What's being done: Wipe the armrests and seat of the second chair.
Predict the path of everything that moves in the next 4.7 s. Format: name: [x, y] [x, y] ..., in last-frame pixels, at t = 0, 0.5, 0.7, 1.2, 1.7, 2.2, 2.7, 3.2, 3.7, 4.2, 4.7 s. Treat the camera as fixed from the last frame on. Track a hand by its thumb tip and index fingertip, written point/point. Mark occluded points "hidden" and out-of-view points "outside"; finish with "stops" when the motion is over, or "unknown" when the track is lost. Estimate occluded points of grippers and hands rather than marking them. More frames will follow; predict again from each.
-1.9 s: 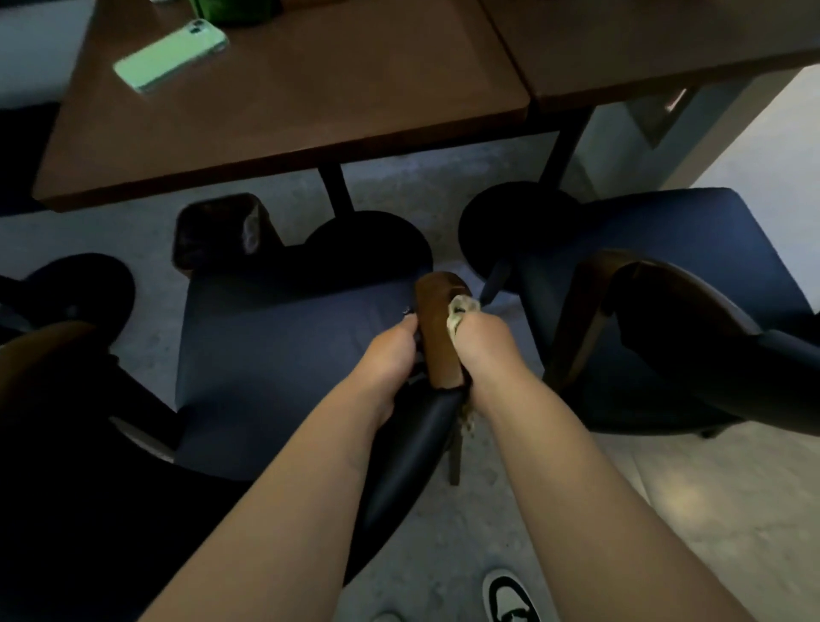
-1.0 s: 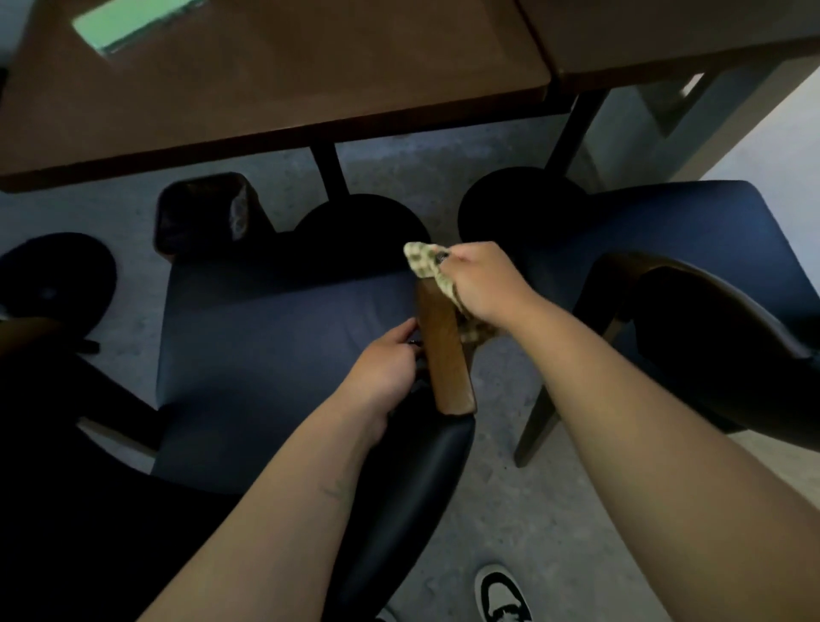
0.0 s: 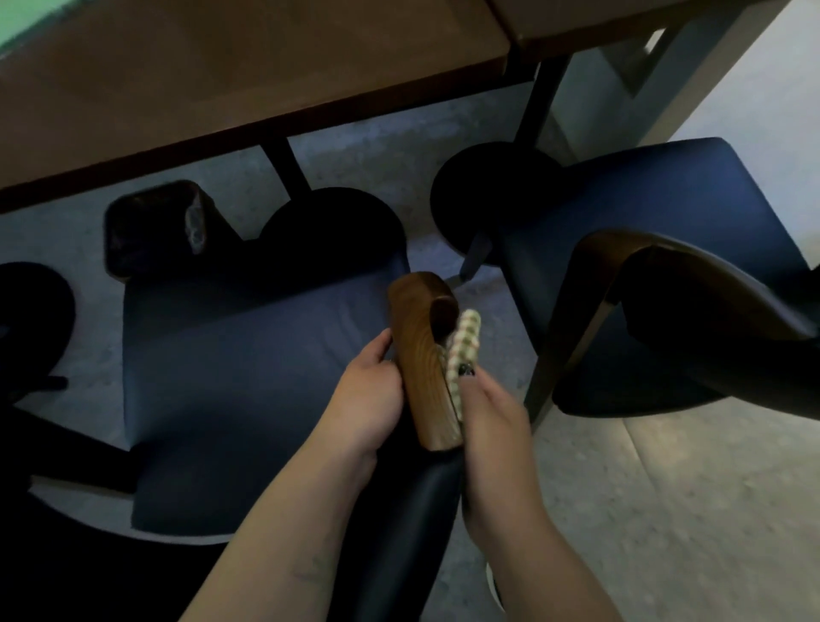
green and cream checkered cloth: [461, 353] [475, 371] [443, 298] [465, 358] [454, 370] [421, 390] [433, 467] [349, 598] [376, 502] [277, 610] outside
left hand: [413, 358]/[420, 331] [410, 362]/[425, 332] [413, 360]/[429, 333] [414, 363]/[429, 335] [410, 363]/[423, 332] [415, 376]/[427, 362] outside outside outside outside outside
right hand: [446, 375]/[416, 366] [498, 370]/[476, 341] [470, 308]/[456, 272] [444, 376]/[442, 367] [444, 385]/[428, 379] [421, 422]/[406, 373] [387, 539]/[373, 495] outside [349, 541]/[371, 539] outside/[304, 555] outside

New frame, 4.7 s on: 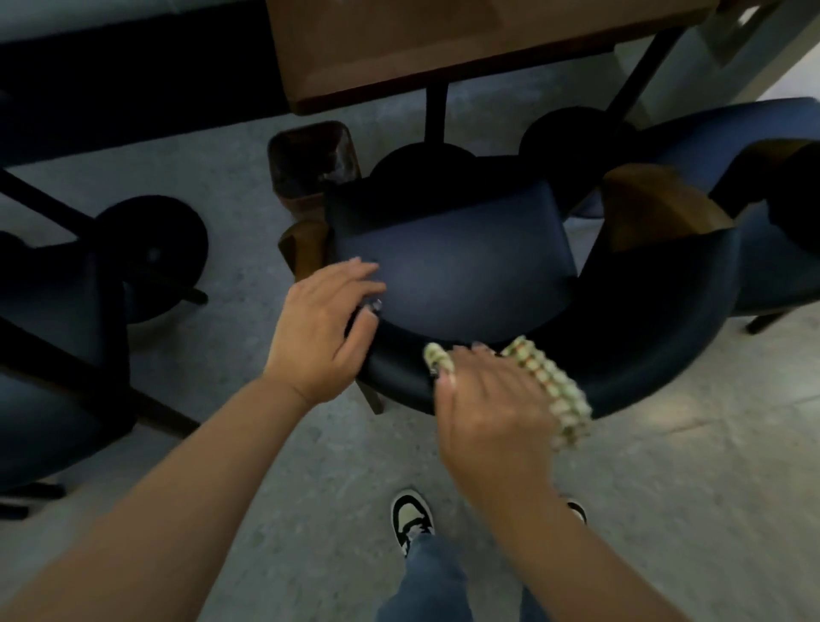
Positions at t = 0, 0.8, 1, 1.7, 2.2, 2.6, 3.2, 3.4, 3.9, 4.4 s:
green and cream checkered cloth: [536, 378] [377, 335] [385, 329] [346, 289] [284, 227] [282, 234] [297, 238] [309, 260] [337, 231] [355, 287]
left hand: [372, 307]/[379, 287] [295, 248]/[335, 258] [251, 273]/[315, 265] [293, 242]/[291, 262] [249, 270]/[283, 271] [263, 281]/[285, 289] [218, 288]/[258, 281] [233, 267]/[266, 265] [303, 229]/[304, 244] [303, 226]/[282, 243]
right hand: [454, 361]/[460, 358] [378, 351]/[375, 338] [292, 270]/[303, 279] [334, 249]/[316, 263] [291, 227]/[282, 237] [275, 227]/[274, 244] [294, 303]/[307, 303] [287, 335]/[302, 336] [336, 242]/[318, 246] [363, 273]/[353, 296]

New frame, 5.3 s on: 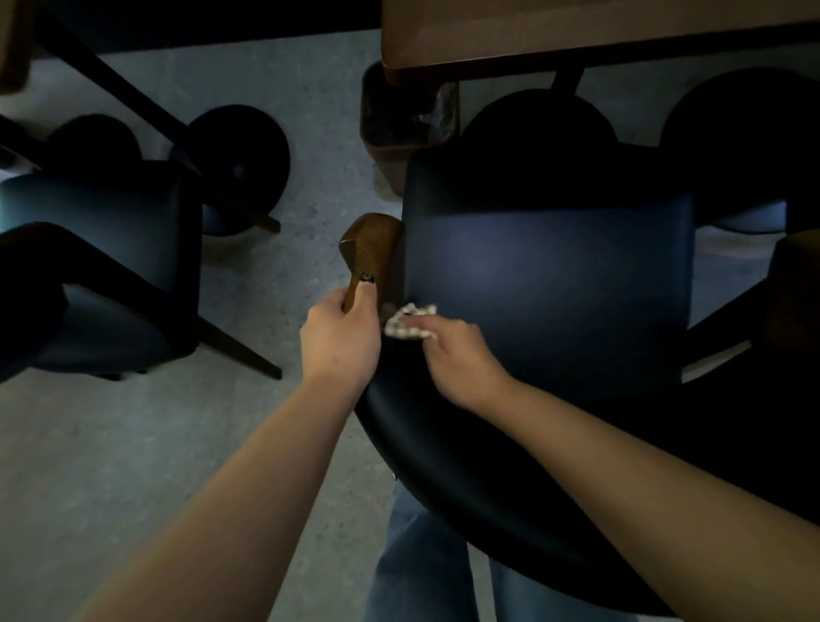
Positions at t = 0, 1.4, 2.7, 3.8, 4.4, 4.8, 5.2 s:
green and cream checkered cloth: [409, 322] [439, 404] [414, 349] [531, 459] [591, 458] [664, 464] [782, 392]
left hand: [363, 281]/[378, 314] [363, 279]/[378, 312] [344, 326]/[354, 322] [362, 356]/[348, 355] [371, 361]/[339, 360] [372, 361]/[340, 366] [371, 361]/[336, 366]
right hand: [434, 337]/[395, 322] [453, 428]/[423, 398] [448, 381]/[400, 340] [567, 484]/[508, 439] [604, 489]/[553, 461] [723, 507]/[630, 472] [765, 458]/[733, 444]

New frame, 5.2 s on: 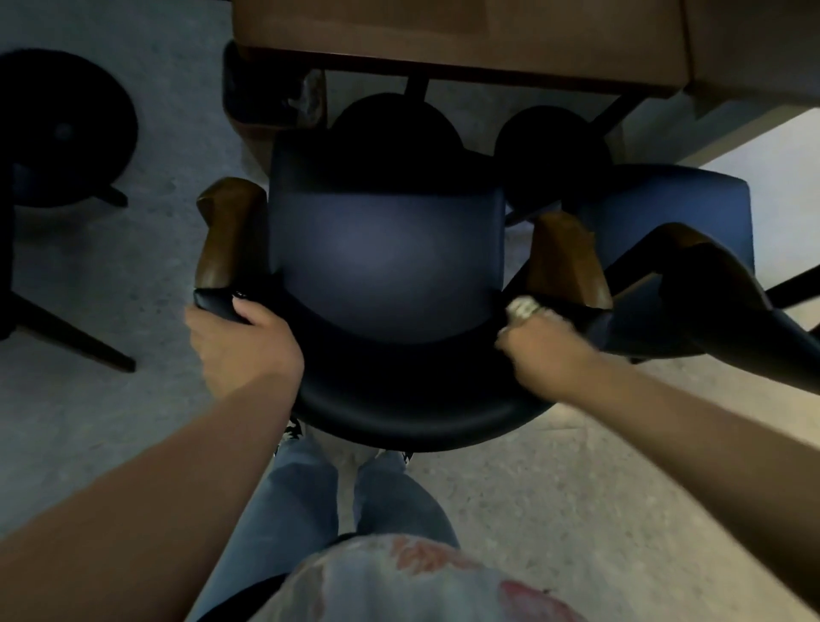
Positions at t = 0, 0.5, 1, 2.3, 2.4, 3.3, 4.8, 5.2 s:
green and cream checkered cloth: [524, 309] [513, 303] [502, 290] [320, 332] [365, 350] [274, 279] [378, 335] [490, 314]
left hand: [231, 300]/[196, 310] [233, 299]/[209, 307] [232, 301]/[199, 306] [229, 302]/[203, 308] [229, 302]/[201, 306] [232, 301]/[196, 304] [323, 314]/[317, 321] [327, 310]/[316, 316]
right hand: [515, 351]/[503, 349] [523, 322]/[514, 325] [485, 319]/[482, 318] [348, 352]/[306, 335] [394, 365]/[351, 358] [293, 299]/[271, 275] [381, 333]/[391, 331] [494, 325]/[493, 321]

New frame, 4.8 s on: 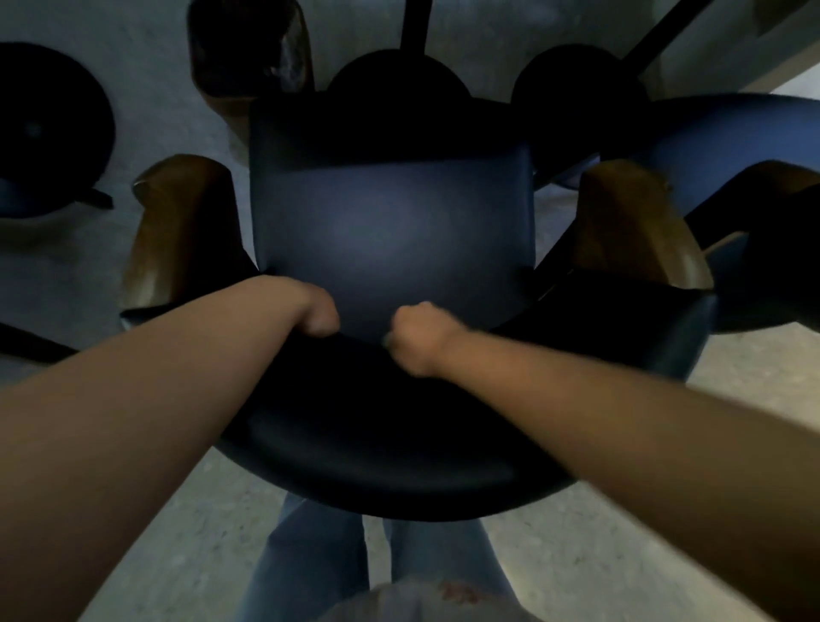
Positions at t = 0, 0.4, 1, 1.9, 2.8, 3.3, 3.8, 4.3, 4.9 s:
green and cream checkered cloth: [388, 340] [530, 304] [573, 223] [359, 340] [517, 341] [446, 236] [430, 211] [426, 297] [531, 272]
left hand: [318, 318]/[314, 326] [323, 313]/[312, 319] [326, 329]/[320, 326] [319, 330]/[316, 327] [328, 317]/[328, 318] [438, 253]/[443, 234] [396, 238]/[415, 213] [379, 280]/[412, 289] [326, 330]/[336, 307]
right hand: [391, 337]/[404, 332] [537, 318]/[534, 311] [578, 252]/[578, 236] [364, 343]/[380, 342] [513, 356]/[524, 365] [470, 218]/[466, 194] [466, 234]/[448, 227] [429, 302]/[449, 252] [547, 269]/[547, 253]

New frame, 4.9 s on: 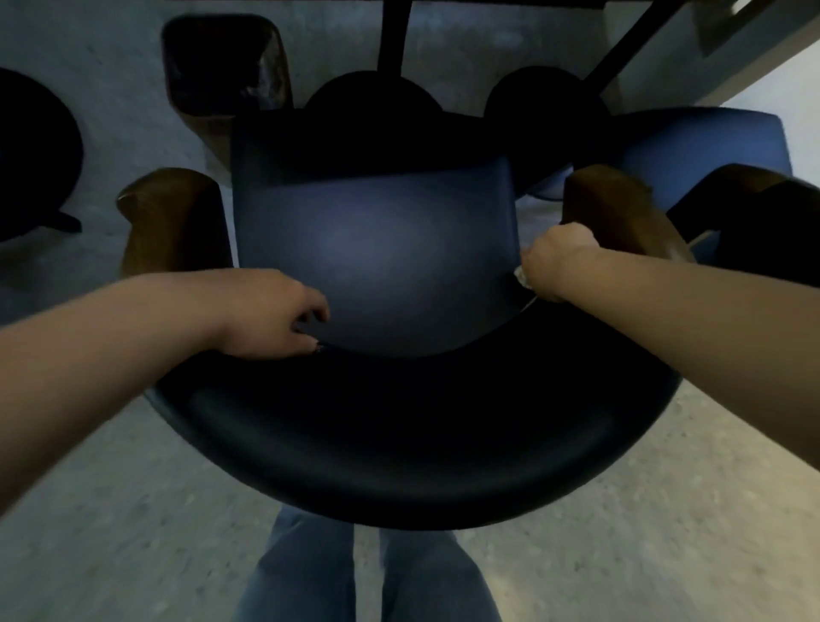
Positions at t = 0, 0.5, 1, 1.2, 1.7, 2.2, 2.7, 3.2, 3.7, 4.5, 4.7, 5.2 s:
green and cream checkered cloth: [523, 276] [353, 343] [476, 319] [357, 353] [478, 337] [483, 331] [333, 366] [279, 365] [200, 425] [135, 385] [123, 375] [81, 330]
left hand: [326, 341]/[334, 319] [255, 341]/[275, 345] [254, 340]/[271, 346] [255, 342]/[271, 345] [253, 339]/[269, 343] [253, 337]/[268, 338] [237, 316]/[267, 283] [237, 295]/[242, 298] [209, 309]/[171, 336] [202, 304]/[276, 290] [187, 316]/[263, 303] [191, 322]/[263, 303]
right hand: [539, 273]/[537, 257] [351, 349]/[358, 342] [483, 321]/[488, 307] [367, 365]/[373, 354] [493, 346]/[499, 330] [482, 330]/[495, 315] [301, 332]/[311, 364] [259, 345]/[257, 361] [185, 435]/[171, 407] [145, 405]/[172, 373] [135, 389]/[165, 358] [113, 352]/[131, 322]

